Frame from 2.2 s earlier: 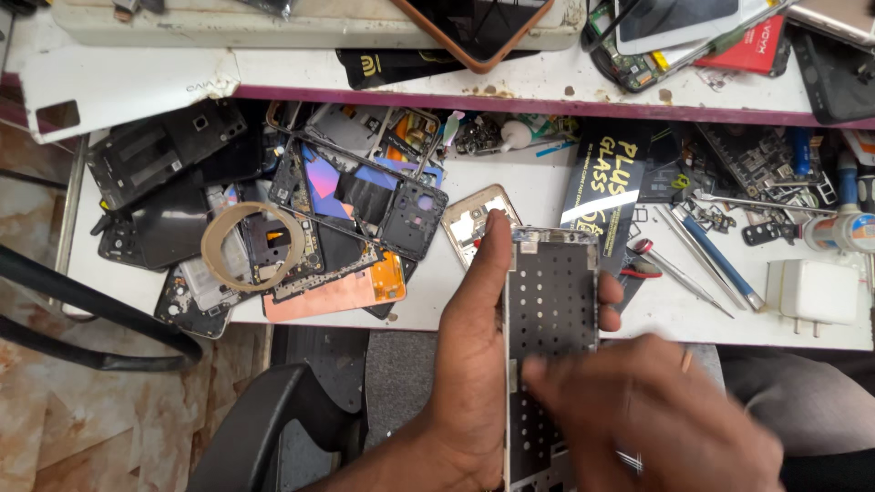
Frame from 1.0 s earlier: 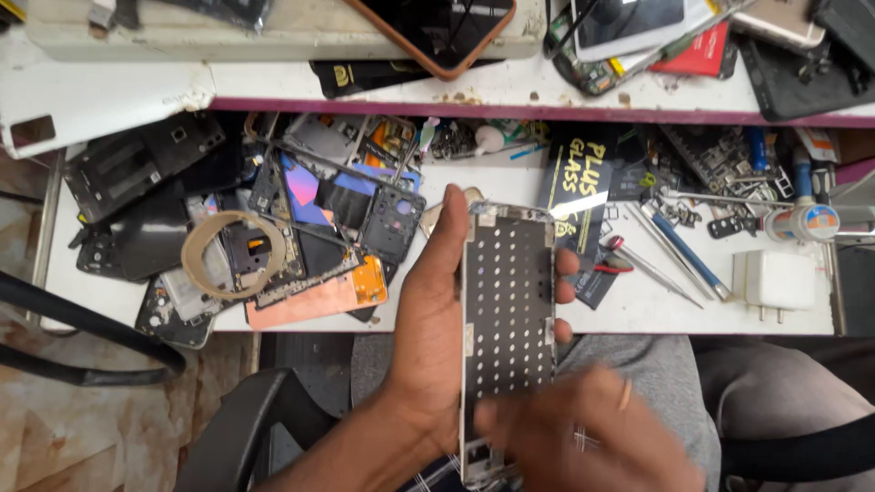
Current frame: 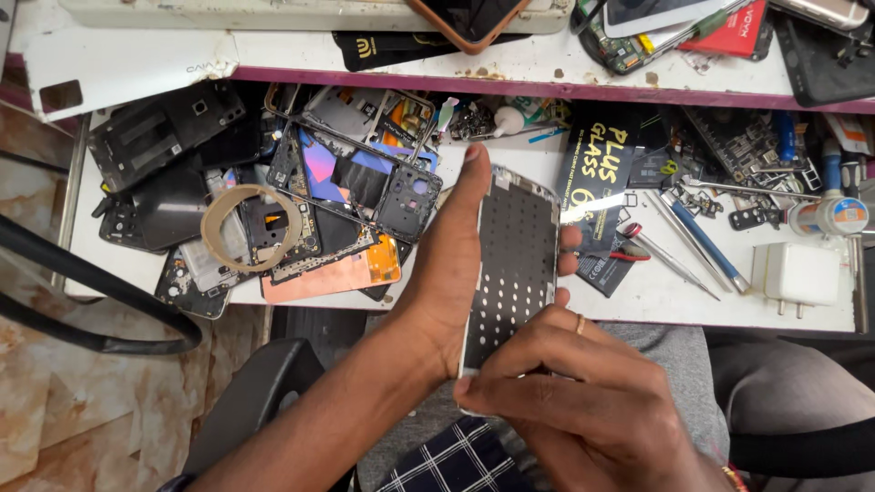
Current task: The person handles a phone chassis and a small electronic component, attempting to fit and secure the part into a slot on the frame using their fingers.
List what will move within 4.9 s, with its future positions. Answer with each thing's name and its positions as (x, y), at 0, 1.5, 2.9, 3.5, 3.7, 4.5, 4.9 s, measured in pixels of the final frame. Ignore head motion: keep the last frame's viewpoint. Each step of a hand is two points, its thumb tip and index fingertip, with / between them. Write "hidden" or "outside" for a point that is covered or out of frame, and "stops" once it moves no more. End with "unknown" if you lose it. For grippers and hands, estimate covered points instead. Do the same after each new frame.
perforated black and silver phone chassis: (515, 280) (523, 292) (513, 292) (504, 277) (495, 271) (514, 280) (553, 289)
left hand: (469, 143)/(551, 211) (482, 162)/(559, 221) (457, 162)/(538, 210) (425, 161)/(507, 197) (410, 149)/(499, 190) (438, 160)/(538, 196) (526, 204)/(604, 242)
right hand: (504, 419)/(483, 400) (512, 408)/(483, 399) (574, 369)/(538, 351) (504, 416)/(519, 404) (509, 416)/(529, 413) (520, 413)/(553, 375) (609, 393)/(623, 327)

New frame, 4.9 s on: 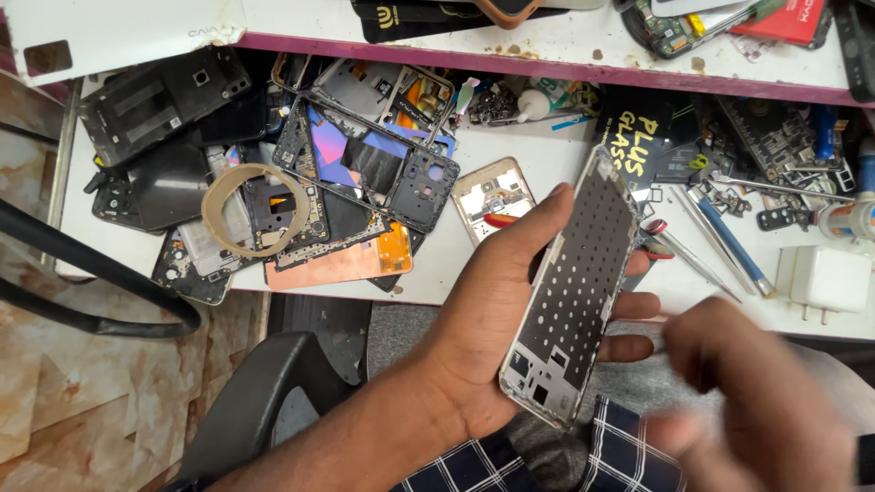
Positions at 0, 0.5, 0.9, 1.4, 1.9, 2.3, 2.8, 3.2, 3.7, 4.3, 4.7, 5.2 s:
perforated black and silver phone chassis: (577, 280) (581, 287) (567, 287) (555, 280) (553, 280) (551, 280) (544, 269) (517, 242) (507, 236) (510, 248) stops
left hand: (553, 189)/(632, 232) (557, 187)/(637, 229) (547, 192)/(609, 236) (536, 189)/(596, 238) (533, 185)/(589, 227) (527, 190)/(596, 248) (521, 179)/(578, 223) (493, 163)/(550, 203) (479, 155)/(533, 196) (482, 162)/(538, 204) (483, 169)/(537, 205) (486, 157)/(545, 199)
right hand: (633, 391)/(650, 322) (588, 413)/(595, 383) (553, 382)/(551, 360) (535, 377)/(533, 354) (534, 369)/(537, 343) (535, 367)/(534, 349) (521, 351)/(518, 326) (499, 303)/(499, 275) (494, 298)/(490, 275) (501, 317)/(496, 297) (500, 305)/(494, 288) (488, 306)/(486, 286)

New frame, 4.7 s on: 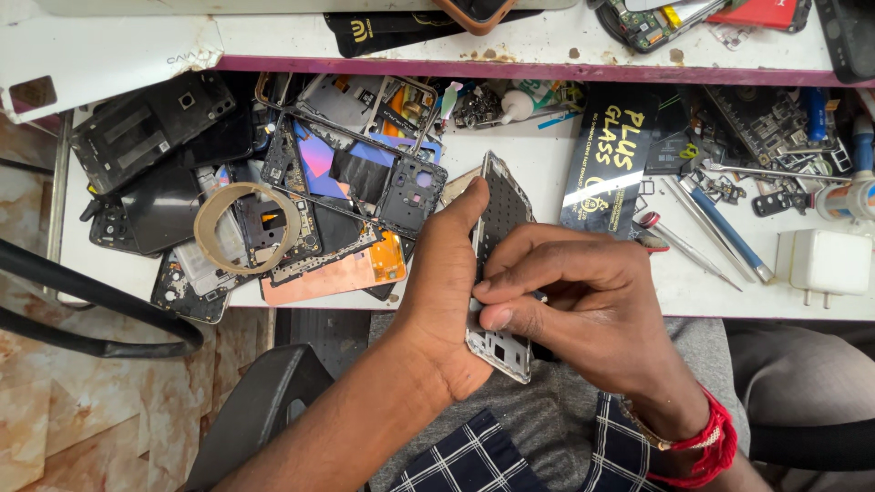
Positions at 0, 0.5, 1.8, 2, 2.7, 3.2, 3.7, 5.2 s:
perforated black and silver phone chassis: (500, 257) (498, 260) (513, 225) (510, 218) (520, 219) (524, 219) (484, 208) (549, 303)
small flat grey metal piece: hidden hidden (592, 306) (590, 333) (566, 336) (566, 334) hidden (642, 250)
left hand: (468, 182)/(524, 213) (469, 171)/(531, 208) (444, 153)/(548, 156) (431, 150)/(547, 137) (439, 143)/(569, 164) (444, 157)/(572, 162) (397, 158)/(500, 127) (481, 199)/(585, 206)
right hand: (491, 316)/(484, 299) (480, 318)/(476, 297) (612, 315)/(602, 273) (605, 332)/(601, 298) (577, 336)/(583, 309) (574, 330)/(581, 305) (602, 297)/(544, 293) (627, 263)/(628, 229)

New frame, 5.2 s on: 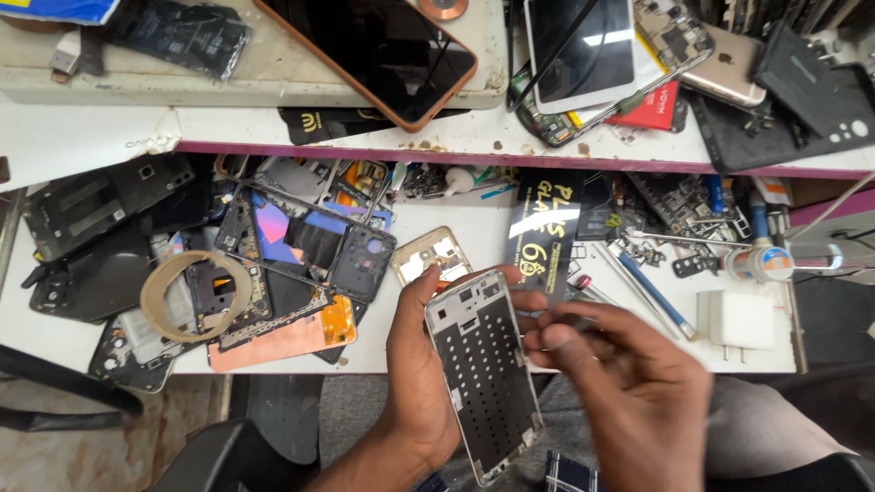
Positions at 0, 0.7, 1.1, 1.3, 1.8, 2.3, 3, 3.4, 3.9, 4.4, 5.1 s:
small flat grey metal piece: (566, 323) (518, 300) (521, 303) (523, 301) (528, 304) (535, 305) (533, 306) (536, 315) stops
left hand: (423, 278)/(516, 282) (426, 285)/(507, 286) (430, 281)/(525, 288) (429, 282)/(525, 285) (426, 286)/(522, 286) (424, 281)/(532, 283) (427, 284)/(532, 285) stops
right hand: (553, 335)/(554, 303) (524, 302)/(531, 291) (531, 305)/(536, 295) (534, 303)/(541, 296) (539, 303)/(549, 298) (550, 304)/(558, 296) (548, 307)/(557, 304) (550, 314)/(558, 308) stops

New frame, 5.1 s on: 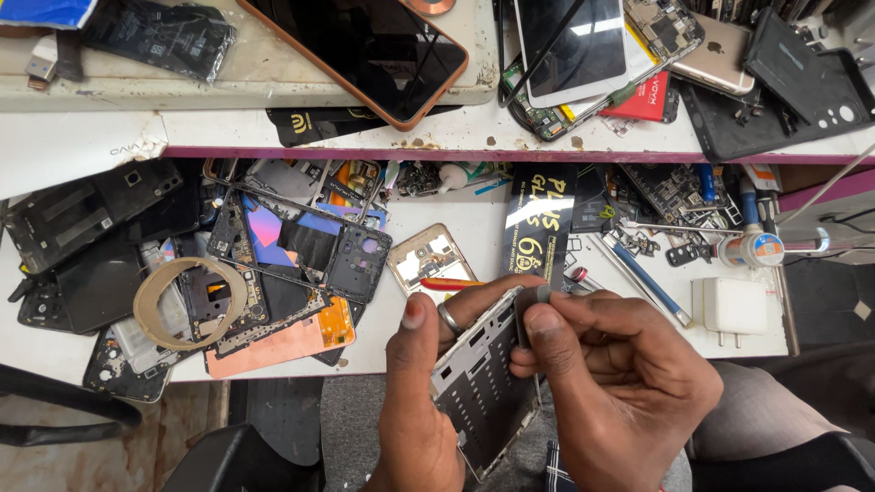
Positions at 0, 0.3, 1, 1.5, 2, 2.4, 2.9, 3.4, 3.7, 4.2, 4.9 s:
perforated black and silver phone chassis: (487, 383) (485, 386) (484, 388) (487, 388) (489, 388) (482, 388) (501, 407) (501, 410) (501, 416) (507, 415) (500, 409)
small flat grey metal piece: (526, 312) (522, 320) (529, 315) (529, 315) (529, 314) (556, 308) (564, 295) (560, 302) (563, 296) (555, 298) (549, 298)
left hand: (408, 292)/(528, 285) (408, 301)/(531, 294) (401, 298)/(525, 288) (406, 300)/(526, 293) (406, 302)/(525, 291) (392, 288)/(523, 284) (413, 282)/(545, 303) (423, 300)/(537, 319) (420, 284)/(539, 309) (423, 290)/(544, 315) (423, 288)/(537, 311)
right hand: (546, 314)/(556, 304) (539, 319)/(550, 309) (547, 317)/(561, 307) (547, 315)/(557, 309) (546, 314)/(556, 307) (570, 314)/(570, 272) (583, 281)/(586, 258) (579, 289)/(588, 270) (588, 277)/(588, 265) (577, 279)/(587, 264) (566, 281)/(576, 266)

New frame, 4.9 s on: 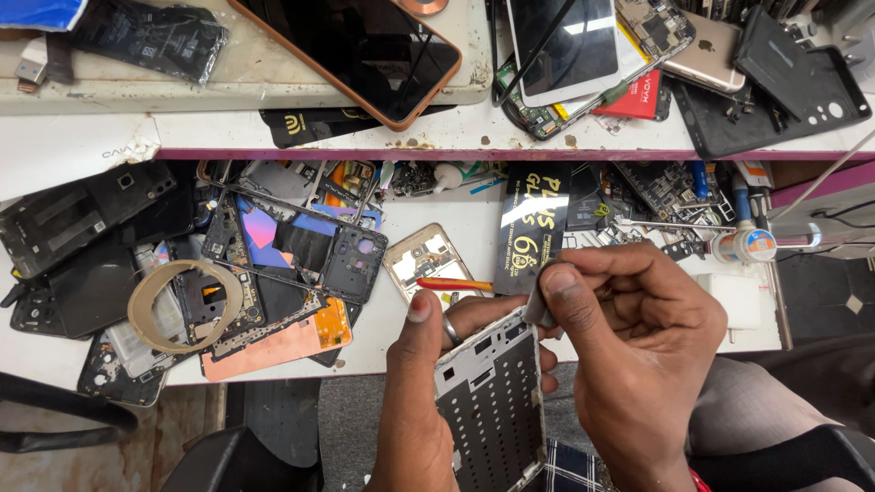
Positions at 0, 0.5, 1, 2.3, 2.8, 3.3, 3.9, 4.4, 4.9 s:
perforated black and silver phone chassis: (494, 407) (491, 410) (493, 408) (482, 391) (465, 381) (474, 384) (479, 388) (480, 385) (469, 383)
small flat grey metal piece: (540, 297) (535, 296) (540, 291) (520, 305) (489, 312) (503, 304) (513, 302) (520, 296) hidden
left hand: (415, 289)/(529, 309) (409, 297)/(528, 317) (401, 289)/(531, 303) (393, 292)/(509, 292) (396, 299)/(495, 280) (393, 297)/(499, 284) (405, 312)/(507, 294) (402, 307)/(505, 286) (393, 301)/(501, 287)
right hand: (557, 280)/(565, 264) (557, 279)/(569, 266) (569, 271)/(582, 262) (528, 319)/(544, 285) (487, 324)/(502, 300) (513, 323)/(518, 303) (511, 302)/(520, 294) (521, 301)/(529, 294) (494, 314)/(502, 307)

